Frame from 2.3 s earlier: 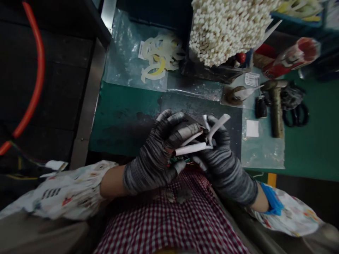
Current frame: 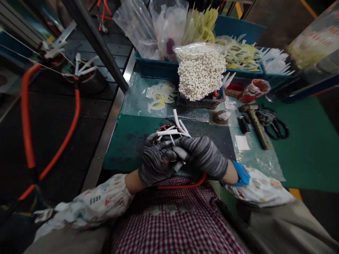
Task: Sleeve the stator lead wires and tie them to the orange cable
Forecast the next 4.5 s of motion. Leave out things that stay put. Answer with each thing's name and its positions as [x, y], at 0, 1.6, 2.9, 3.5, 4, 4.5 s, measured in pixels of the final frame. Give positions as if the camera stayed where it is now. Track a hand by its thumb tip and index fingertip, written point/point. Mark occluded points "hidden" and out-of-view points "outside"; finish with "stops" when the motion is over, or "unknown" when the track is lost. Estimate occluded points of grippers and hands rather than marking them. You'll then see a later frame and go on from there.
stator with white sleeves and orange cable: [169, 143] [170, 143] [163, 141] [163, 141] [163, 141] [161, 143]
white cable tie: [173, 141] hidden [176, 125] stops
white cable tie: hidden hidden hidden [178, 163] [172, 165] [168, 158]
left hand: [181, 158]/[179, 157] [171, 156]/[174, 154] [166, 154]/[160, 153] [167, 157]/[161, 153] [166, 158]/[162, 153] [167, 157]/[164, 152]

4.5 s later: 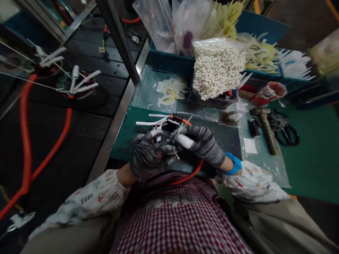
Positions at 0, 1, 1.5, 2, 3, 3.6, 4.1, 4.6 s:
stator with white sleeves and orange cable: [171, 138] [172, 137] [169, 137] [171, 136] [177, 150] [183, 147] [188, 141] [191, 136]
white cable tie: [187, 122] [188, 123] [185, 123] [182, 122] [199, 165] [206, 156] [215, 146] [222, 138]
white cable tie: [176, 154] [177, 148] [178, 139] [173, 154] [187, 187] [191, 177] [199, 169] [204, 163]
small white glue bottle: [234, 116] [234, 116] [234, 116] [232, 119] [189, 172] [202, 166] [211, 152] [219, 148]
left hand: [175, 152]/[172, 147] [174, 153]/[172, 148] [169, 152]/[171, 151] [161, 131]/[166, 118] [174, 165]/[181, 143] [187, 148]/[187, 129] unknown
right hand: [174, 138]/[169, 138] [176, 159]/[171, 153] [181, 116]/[178, 120] [229, 116]/[233, 116] [182, 176]/[178, 166] [195, 164]/[191, 159] [206, 149]/[206, 145] [216, 146]/[212, 141]

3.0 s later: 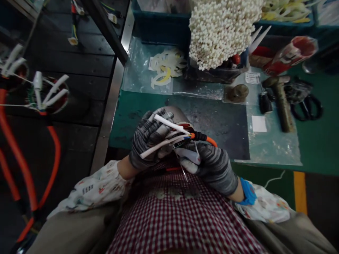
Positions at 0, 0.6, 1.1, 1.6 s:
stator with white sleeves and orange cable: [172, 134] [179, 130] [185, 123] [190, 118]
white cable tie: [197, 148] [205, 138] [216, 127] [225, 118]
white cable tie: [183, 171] [189, 161] [198, 152] [204, 146]
small white glue bottle: [188, 155] [202, 149] [213, 133] [222, 129]
left hand: [169, 149]/[175, 125] [183, 131]/[184, 110] unknown
right hand: [180, 159]/[175, 151] [194, 148]/[191, 142] [206, 131]/[207, 127] [217, 126]/[213, 121]

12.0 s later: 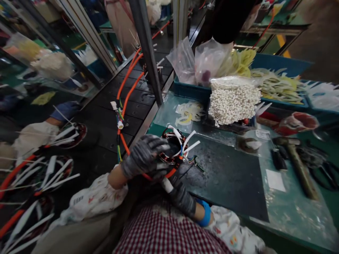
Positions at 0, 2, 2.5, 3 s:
stator with white sleeves and orange cable: [171, 150] [177, 151] [181, 150] [181, 149]
left hand: [164, 161]/[165, 148] [169, 149]/[173, 145] [197, 157]/[202, 143] [204, 154]/[207, 138]
right hand: [161, 179]/[155, 170] [185, 158]/[183, 156] [214, 168]/[210, 158] [204, 172]/[204, 166]

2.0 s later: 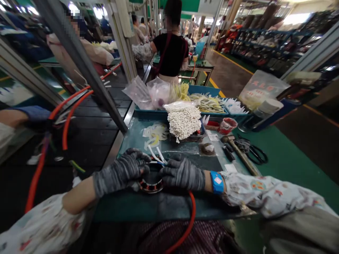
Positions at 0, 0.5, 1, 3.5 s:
left hand: [143, 177]/[147, 171] [172, 176]/[173, 160] [176, 171]/[175, 154] [156, 190]/[163, 181]
right hand: [162, 181]/[159, 180] [189, 181]/[183, 172] [182, 189]/[180, 183] [188, 162]/[177, 167]

